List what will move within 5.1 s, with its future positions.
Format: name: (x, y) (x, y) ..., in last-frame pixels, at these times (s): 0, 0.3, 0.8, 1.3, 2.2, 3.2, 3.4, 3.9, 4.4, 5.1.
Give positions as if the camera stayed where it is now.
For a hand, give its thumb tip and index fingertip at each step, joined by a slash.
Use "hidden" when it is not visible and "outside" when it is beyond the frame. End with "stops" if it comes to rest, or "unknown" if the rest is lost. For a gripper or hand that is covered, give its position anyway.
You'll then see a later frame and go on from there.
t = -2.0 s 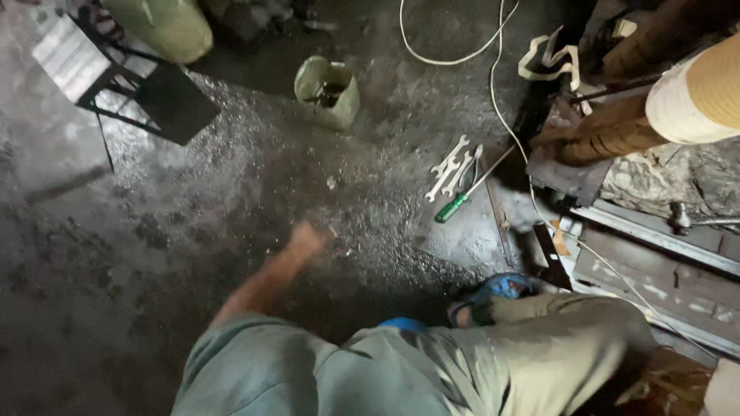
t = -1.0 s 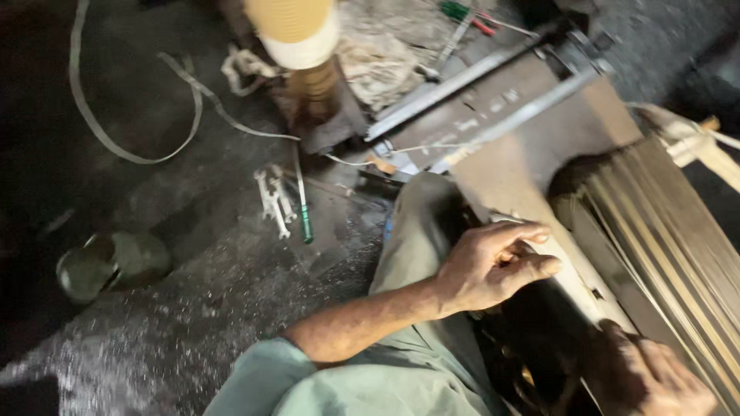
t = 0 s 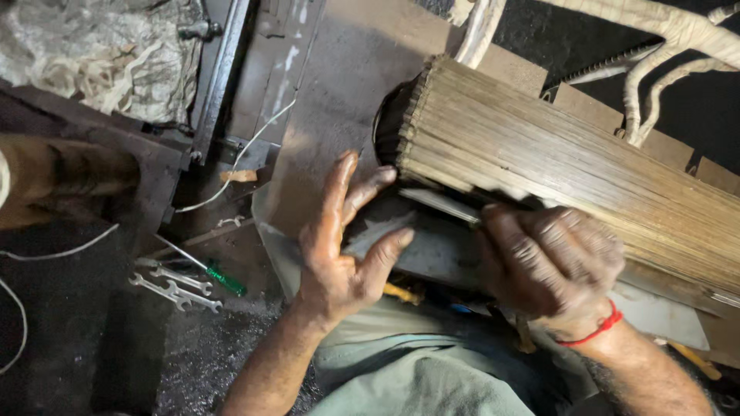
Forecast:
notched steel lamination sheet: (486, 220) (494, 222) (520, 224) (514, 224) (509, 206) (460, 201) (453, 200) (507, 217) (574, 247) (568, 252)
left hand: (404, 236)/(344, 159) (408, 228)/(343, 136) (436, 203)/(386, 80) (444, 187)/(381, 50) (408, 252)/(335, 172) (416, 236)/(369, 193) (411, 235)/(367, 194) (383, 179)/(367, 155) (328, 196)/(336, 184) (343, 192)/(355, 184)
right hand: (488, 229)/(495, 216) (473, 247)/(466, 228) (490, 261)/(490, 245) (490, 262)/(489, 246) (482, 225)/(479, 221) (476, 205)/(473, 191) (469, 202)/(464, 186) (518, 229)/(530, 213) (656, 282)/(716, 295) (643, 286)/(693, 305)

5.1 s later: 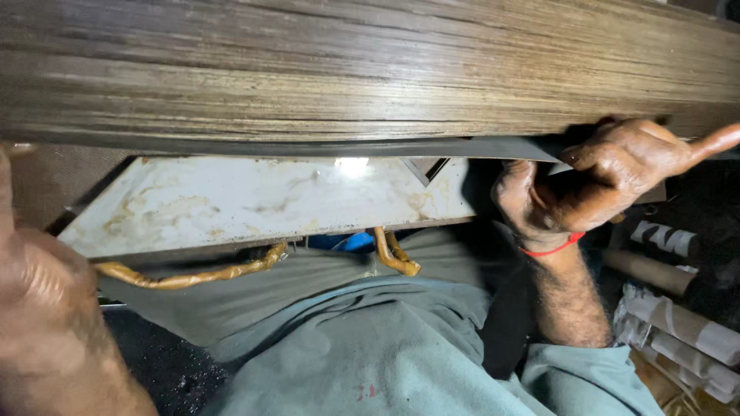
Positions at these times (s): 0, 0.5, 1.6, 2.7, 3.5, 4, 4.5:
notched steel lamination sheet: (405, 148) (422, 138) (417, 137) hidden hidden hidden hidden
light grey notched steel lamination sheet: (405, 200) (405, 200) (405, 200) (429, 220) (515, 174) (631, 148) (654, 149)
left hand: (22, 167)/(45, 144) outside (249, 128)/(209, 200) (361, 247)/(373, 187) (398, 224)/(471, 153) (629, 159)/(664, 142) (709, 162)/outside
right hand: (516, 160)/(574, 166) (541, 146)/(564, 139) (587, 135)/(589, 148) (484, 233)/(471, 184) (638, 193)/(640, 185) (644, 138)/(675, 137) (649, 141)/(684, 138)

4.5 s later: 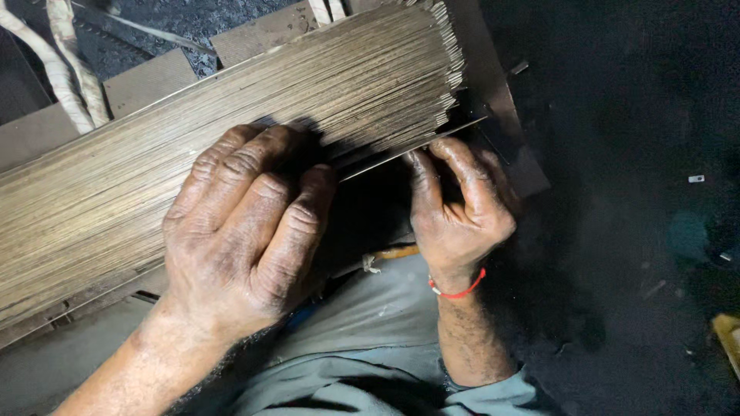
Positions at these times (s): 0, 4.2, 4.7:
light grey notched steel lamination sheet: (156, 266) (137, 273) (156, 264)
left hand: (330, 213)/(325, 163) (92, 323)/(54, 323) (85, 308)/(72, 314)

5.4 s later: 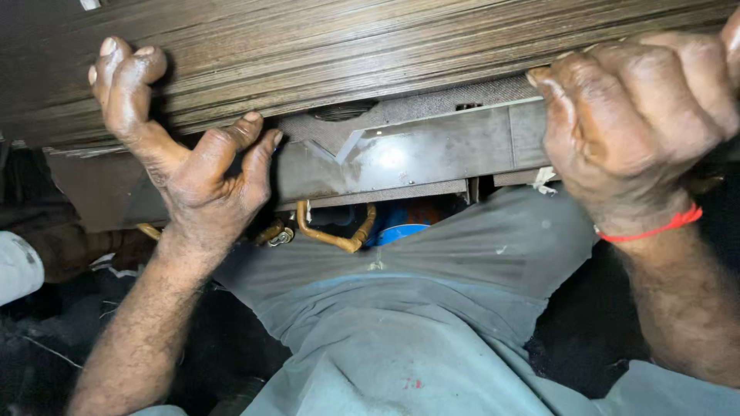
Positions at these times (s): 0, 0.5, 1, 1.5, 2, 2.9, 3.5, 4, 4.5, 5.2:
dark grey notched steel lamination sheet: (353, 176) (353, 176) (336, 183) (333, 183) (291, 195) (120, 161) (111, 155) (103, 157) (249, 154) (329, 142)
left hand: (267, 144)/(246, 145) (308, 200)/(289, 175) (292, 214)/(297, 146) (295, 222)/(276, 161) (111, 233)/(104, 218) (117, 212)/(9, 173) (130, 208)/(48, 179) (115, 203)/(63, 179) (102, 175)/(90, 164) (167, 198)/(162, 191)
right hand: (577, 88)/(590, 87) (373, 225)/(371, 174) (391, 209)/(359, 151) (397, 213)/(372, 160) (439, 181)/(398, 146) (160, 163)/(133, 152) (124, 150)/(95, 144) (108, 158)/(68, 150) (342, 137)/(346, 125) (439, 113)/(481, 104)

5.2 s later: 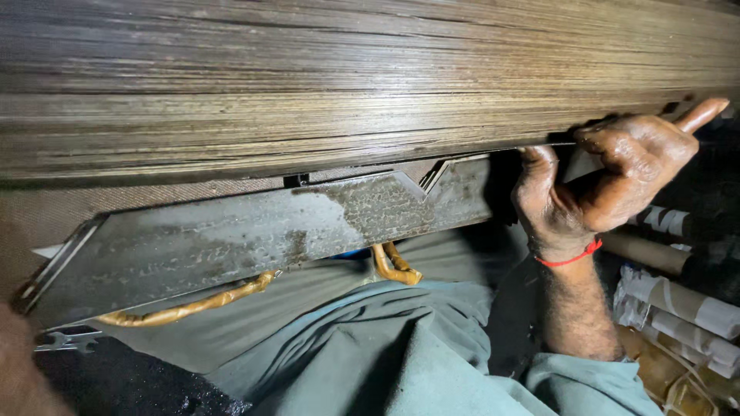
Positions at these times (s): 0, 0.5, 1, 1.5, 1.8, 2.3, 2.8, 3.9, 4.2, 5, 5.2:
dark grey notched steel lamination sheet: (416, 158) (417, 151) (417, 156) (425, 146) (431, 149) (426, 146) (422, 144) hidden hidden hidden hidden
oil-stained notched steel lamination sheet: (416, 210) (416, 210) (416, 210) (416, 210) (416, 210) (416, 210) (416, 210) (416, 210) (416, 210) (416, 219) (429, 220)
left hand: (50, 228)/(26, 214) (44, 228)/(36, 215) (44, 235)/(53, 221) (151, 210)/(180, 178) (218, 209)/(212, 184) (246, 188)/(209, 184) (259, 180)/(218, 206) unknown
right hand: (529, 139)/(584, 141) (504, 151)/(561, 143) (544, 137)/(560, 147) (571, 135)/(582, 137) (568, 138)/(574, 141) (570, 144)/(573, 137) (558, 150)/(566, 139) (585, 148)/(581, 140) (560, 170)/(567, 149) (444, 223)/(432, 179) (451, 233)/(448, 194)

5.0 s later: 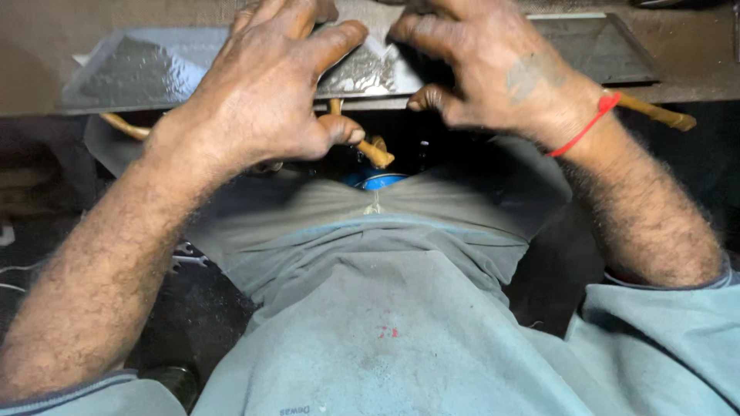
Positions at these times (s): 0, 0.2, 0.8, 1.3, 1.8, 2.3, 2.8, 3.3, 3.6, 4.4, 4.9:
oil-stained notched steel lamination sheet: (372, 72) (382, 70) (379, 72) (373, 72) (399, 76) (411, 53) (437, 14) (435, 21) outside outside outside
left hand: (348, 135)/(356, 32) (344, 123)/(368, 45) (354, 101)/(377, 37) (339, 115)/(357, 48) (356, 115)/(378, 46) (291, 106)/(321, 70) (508, 77)/(576, 12) (523, 74)/(584, 14) (533, 56)/outside (547, 68)/(555, 39) (554, 70)/(575, 25)
right hand: (421, 102)/(393, 33) (421, 106)/(399, 36) (413, 88)/(397, 35) (402, 90)/(407, 25) (418, 104)/(406, 7) (678, 64)/(690, 46) (653, 57)/(677, 44) (693, 66)/(700, 46) (706, 52)/(724, 32) (655, 24)/(717, 1) (667, 8)/outside

